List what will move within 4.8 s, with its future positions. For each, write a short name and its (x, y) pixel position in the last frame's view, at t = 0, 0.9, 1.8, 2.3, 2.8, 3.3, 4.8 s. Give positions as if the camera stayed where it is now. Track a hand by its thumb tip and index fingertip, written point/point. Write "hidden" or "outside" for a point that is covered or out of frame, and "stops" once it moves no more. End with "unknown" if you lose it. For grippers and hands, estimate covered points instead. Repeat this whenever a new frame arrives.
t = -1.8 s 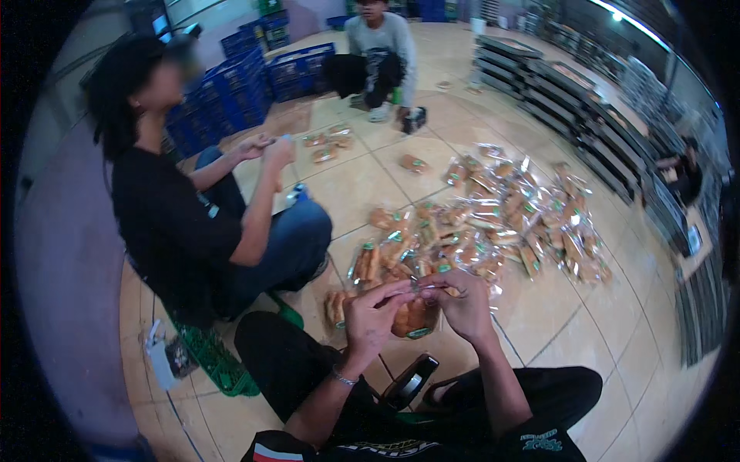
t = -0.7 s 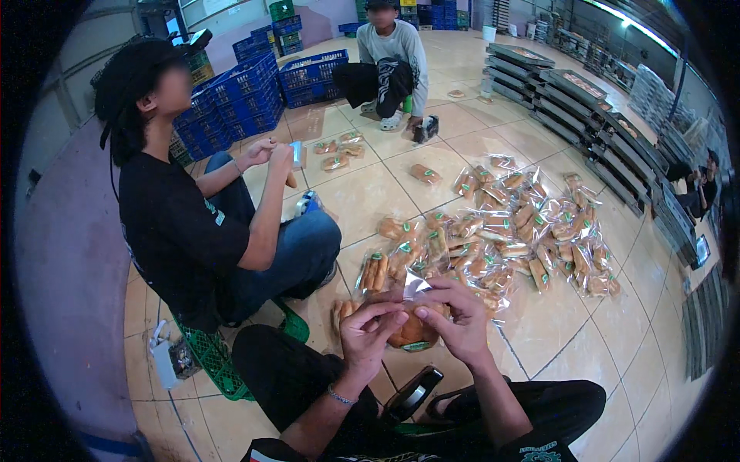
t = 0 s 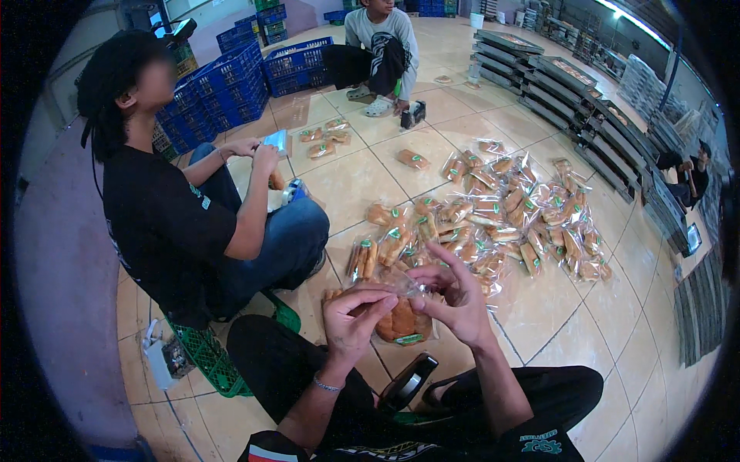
clear bag of bread rolls with green label: (404, 319) (411, 320) (424, 326) (415, 327) (418, 306) (401, 291) (431, 307)
left hand: (392, 298)/(391, 292) (403, 299)/(401, 299) (420, 319)/(416, 317) (408, 303)/(409, 302) (423, 304)/(413, 277) (407, 285)/(394, 263) (422, 317)/(435, 290)
right hand: (418, 290)/(418, 269) (417, 298)/(422, 292) (438, 320)/(448, 312) (424, 327)/(425, 307) (461, 305)/(449, 315) (404, 366)/(408, 364) (442, 286)/(440, 277)

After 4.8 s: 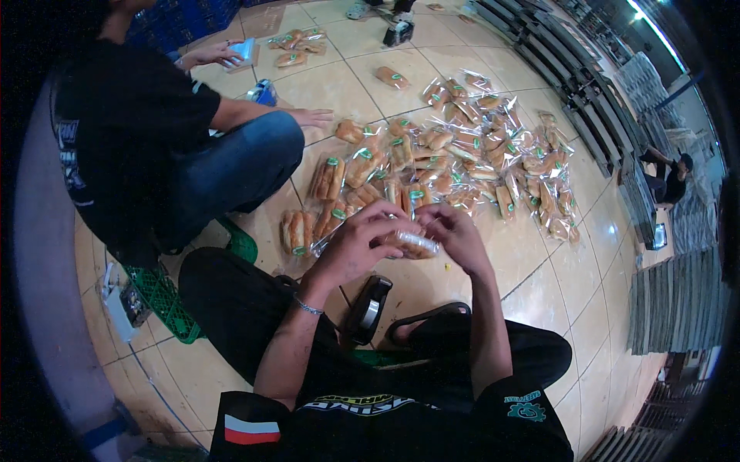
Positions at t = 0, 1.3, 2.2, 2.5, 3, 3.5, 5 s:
clear bag of bread rolls with green label: hidden (385, 216) (379, 227) (388, 233) (385, 223) (394, 238) (391, 278)
left hand: (398, 253)/(416, 224) (387, 222)/(378, 187) (372, 203)/(377, 197) (388, 212)/(364, 164) (375, 199)/(337, 154) (383, 217)/(384, 183) (387, 231)/(380, 226)
right hand: (420, 218)/(417, 208) (408, 221)/(406, 207) (391, 227)/(396, 199) (405, 205)/(413, 177) (398, 212)/(426, 171) (405, 212)/(413, 186) (402, 230)/(405, 222)

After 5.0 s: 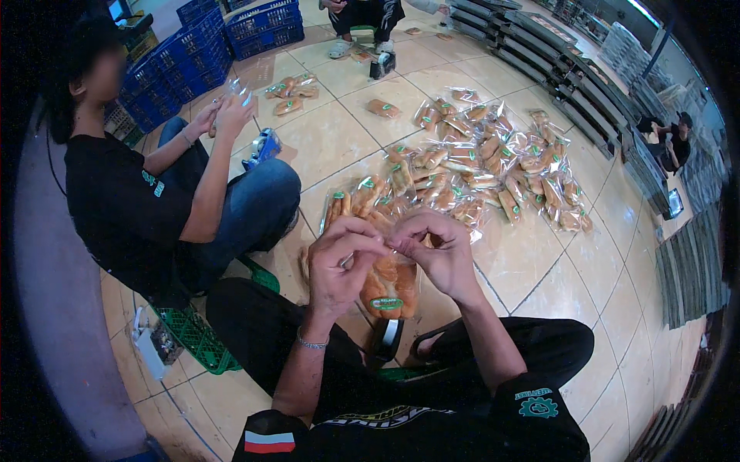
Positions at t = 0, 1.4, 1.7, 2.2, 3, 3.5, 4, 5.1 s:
clear bag of bread rolls with green label: (390, 283) (391, 263) (388, 280) (390, 267) (368, 243) (369, 245) (388, 265) (391, 254)
left hand: (379, 241)/(371, 237) (377, 251)/(368, 247) (377, 243)/(375, 246) (393, 270)/(386, 230) (374, 238)/(361, 207) (373, 241)/(361, 211) (394, 265)/(395, 227) (391, 266)/(392, 229)
right hand: (395, 240)/(396, 233) (404, 247)/(414, 240) (400, 246)/(401, 251) (400, 251)/(402, 225) (393, 312)/(397, 305) (402, 266)/(408, 264) (399, 235)/(407, 215) (411, 241)/(416, 240)

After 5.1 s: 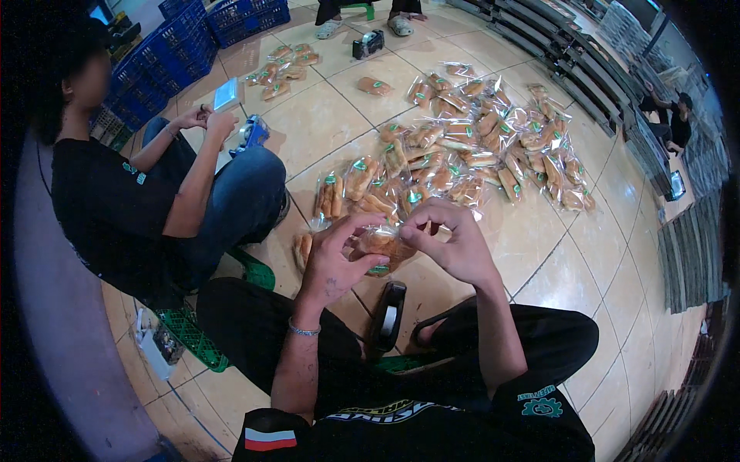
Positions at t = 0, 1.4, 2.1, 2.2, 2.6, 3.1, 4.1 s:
clear bag of bread rolls with green label: hidden hidden (339, 236) (351, 234) (381, 210) (454, 208) (407, 236)
left hand: (385, 257)/(383, 218) (378, 254)/(358, 211) (361, 243)/(343, 227) (378, 258)/(359, 232) (388, 215)/(391, 215) (324, 211)/(325, 212) (400, 211)/(393, 192)
right hand: (404, 231)/(410, 229) (391, 241)/(388, 217) (404, 208)/(399, 202) (425, 213)/(421, 207) (404, 246)/(428, 247) (467, 197)/(465, 205) (404, 228)/(414, 198)

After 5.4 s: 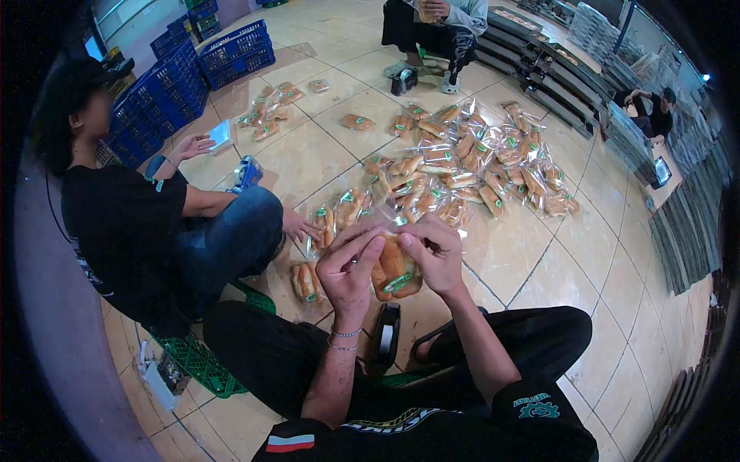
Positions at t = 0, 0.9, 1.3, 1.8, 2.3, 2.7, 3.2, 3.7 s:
clear bag of bread rolls with green label: (394, 267) (397, 287) (395, 267) (397, 259) (403, 269) (396, 270) (384, 259) (351, 243)
left hand: (378, 239)/(376, 224) (386, 249)/(381, 250) (380, 243)/(375, 237) (388, 247)/(379, 231) (382, 255)/(377, 254) (383, 239)/(382, 235) (390, 260)/(380, 223) (361, 237)/(342, 207)
right hand: (398, 237)/(398, 223) (407, 234)/(410, 229) (400, 238)/(401, 230) (403, 243)/(406, 237) (409, 246)/(416, 231) (403, 237)/(404, 238) (403, 239)/(402, 224) (386, 320)/(386, 319)

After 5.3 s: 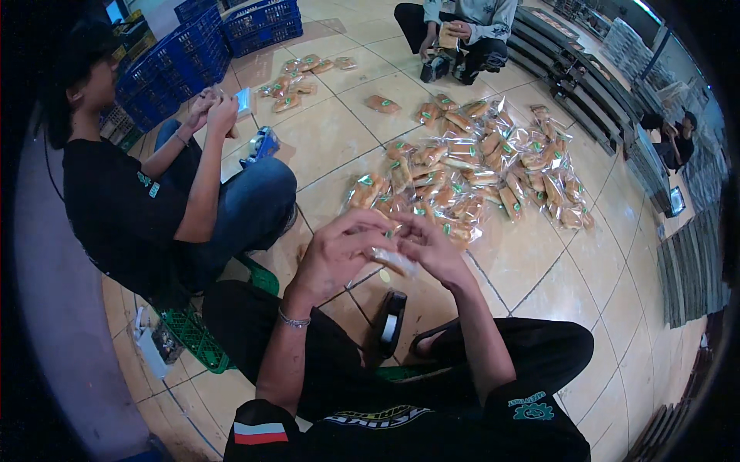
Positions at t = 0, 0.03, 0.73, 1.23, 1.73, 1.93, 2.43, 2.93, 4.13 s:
clear bag of bread rolls with green label: (393, 260) (396, 264) (335, 94) hidden hidden hidden hidden hidden hidden
clear bag of bread rolls with green label: (311, 261) (311, 261) (308, 259) (324, 265) (376, 201) (401, 201) (389, 218) (427, 251) (386, 236)
left hand: (380, 254)/(391, 232) (382, 258)/(393, 235) (338, 242)/(324, 249) (333, 264)/(323, 266) (381, 205)/(385, 196) (377, 205)/(387, 194) (391, 221)/(362, 175) (382, 241)/(341, 180) (378, 214)/(345, 184)
right hand: (400, 232)/(393, 223) (398, 235)/(392, 224) (425, 203)/(411, 185) (396, 246)/(392, 227) (398, 222)/(401, 222) (444, 199)/(440, 199) (435, 221)/(457, 175) (434, 242)/(435, 241) (391, 233)/(408, 195)

